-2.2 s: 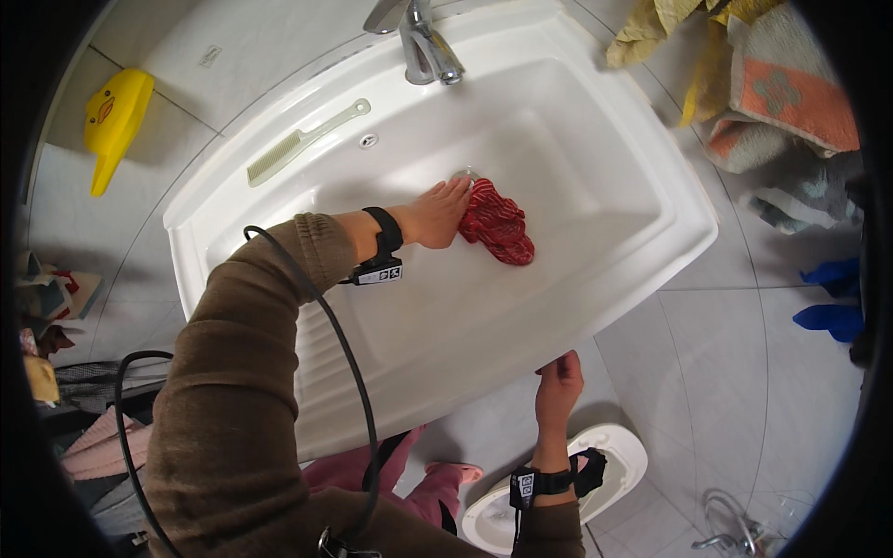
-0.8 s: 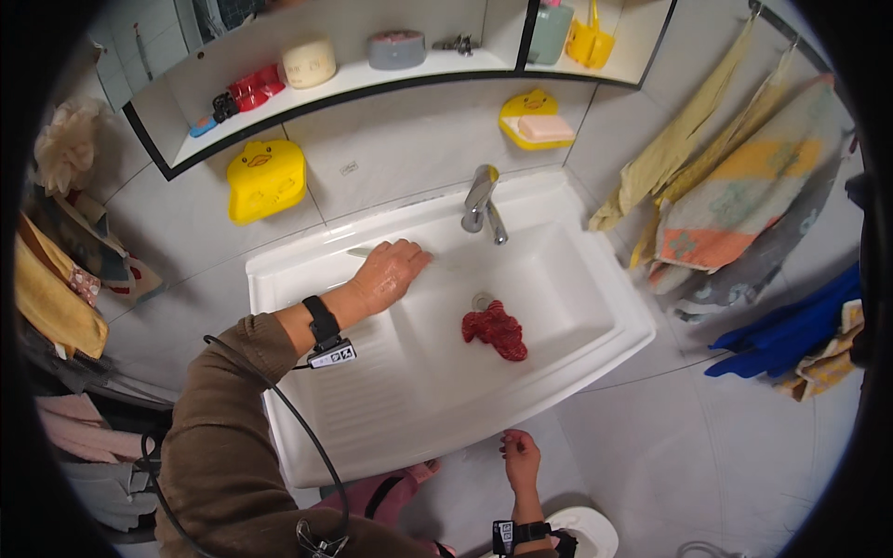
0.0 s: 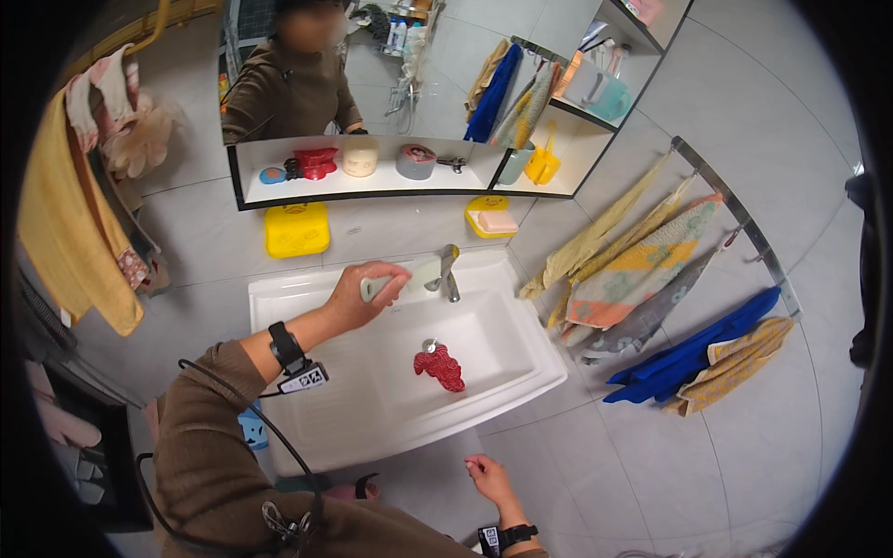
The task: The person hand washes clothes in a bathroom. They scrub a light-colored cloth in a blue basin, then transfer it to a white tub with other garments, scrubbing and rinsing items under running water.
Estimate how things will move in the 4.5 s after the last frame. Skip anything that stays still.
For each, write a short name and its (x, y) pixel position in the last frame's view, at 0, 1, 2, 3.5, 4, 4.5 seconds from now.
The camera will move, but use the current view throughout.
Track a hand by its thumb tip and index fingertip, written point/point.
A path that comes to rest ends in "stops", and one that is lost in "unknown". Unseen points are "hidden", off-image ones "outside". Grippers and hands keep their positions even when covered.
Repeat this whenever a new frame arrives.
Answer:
pale green comb: (402, 278) (417, 182) (443, 181) hidden hidden hidden
left hand: (403, 282)/(406, 280) (388, 220)/(417, 188) (425, 196)/(404, 188) (523, 299)/(531, 290) (484, 545)/(478, 546) outside
right hand: (469, 464)/(468, 459) (457, 474)/(458, 469) (440, 469)/(440, 463) (424, 512)/(424, 508) outside outside

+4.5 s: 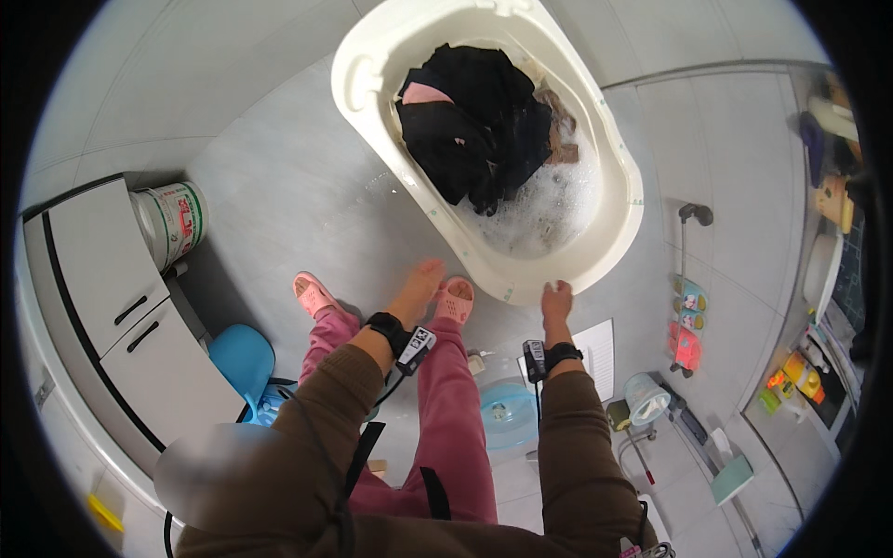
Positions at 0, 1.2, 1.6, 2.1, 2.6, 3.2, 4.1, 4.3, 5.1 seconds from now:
white plastic wash tub: (488, 144) (454, 167) (408, 172) (410, 163) (405, 164) (398, 151) stops
black garment: (460, 137) (460, 137) (460, 137) (411, 115) (392, 144) (372, 218) (385, 246) (387, 224) (424, 262)
left hand: (443, 266)/(444, 264) (383, 263)/(378, 262) (316, 229)/(316, 227) (305, 265)/(306, 259) (316, 267)/(309, 255) (359, 220)/(373, 220) (373, 342)/(371, 318) (363, 293)/(338, 251) (392, 240)/(378, 216)
right hand: (545, 282)/(559, 280) (434, 299)/(423, 294) (346, 273)/(329, 271) (391, 110)/(446, 82) (393, 177)/(406, 147) (390, 321)/(383, 298) (390, 244)/(389, 230) (382, 285)/(377, 260) (391, 412)/(407, 362)

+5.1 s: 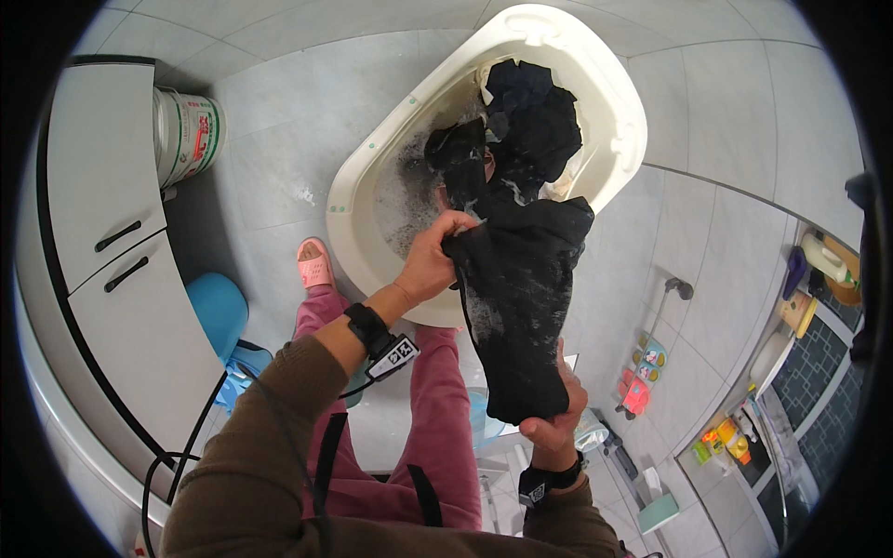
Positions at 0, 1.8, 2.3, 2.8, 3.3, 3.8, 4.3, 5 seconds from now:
black garment: (516, 286) (489, 278) (535, 300) (430, 178) hidden hidden hidden hidden
left hand: (476, 253)/(473, 226) (434, 277)/(425, 221) (475, 289)/(492, 271) (127, 302)/(164, 263) unknown
right hand: (518, 422)/(521, 377) (525, 254)/(503, 234) (563, 275)/(539, 258) (550, 173)/(472, 132) unknown

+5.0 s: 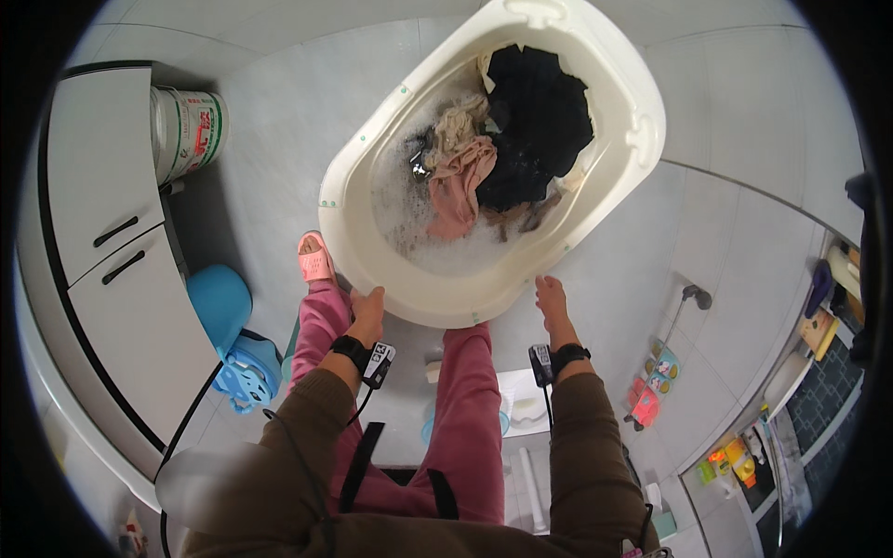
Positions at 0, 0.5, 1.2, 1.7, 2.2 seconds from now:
white plastic wash tub: (490, 163) (487, 172) (441, 152) (437, 142) (437, 142)
dark navy garment: (536, 123) (536, 123) (536, 123) (536, 123) (479, 128)
left hand: (381, 285)/(359, 287) (376, 278)/(365, 280) (285, 177)/(280, 183) (326, 239)/(308, 218) (383, 247)/(377, 236)
right hand: (537, 277)/(541, 279) (524, 265)/(539, 268) (424, 256)/(433, 253) (496, 178)/(514, 148) (475, 183)/(496, 161)

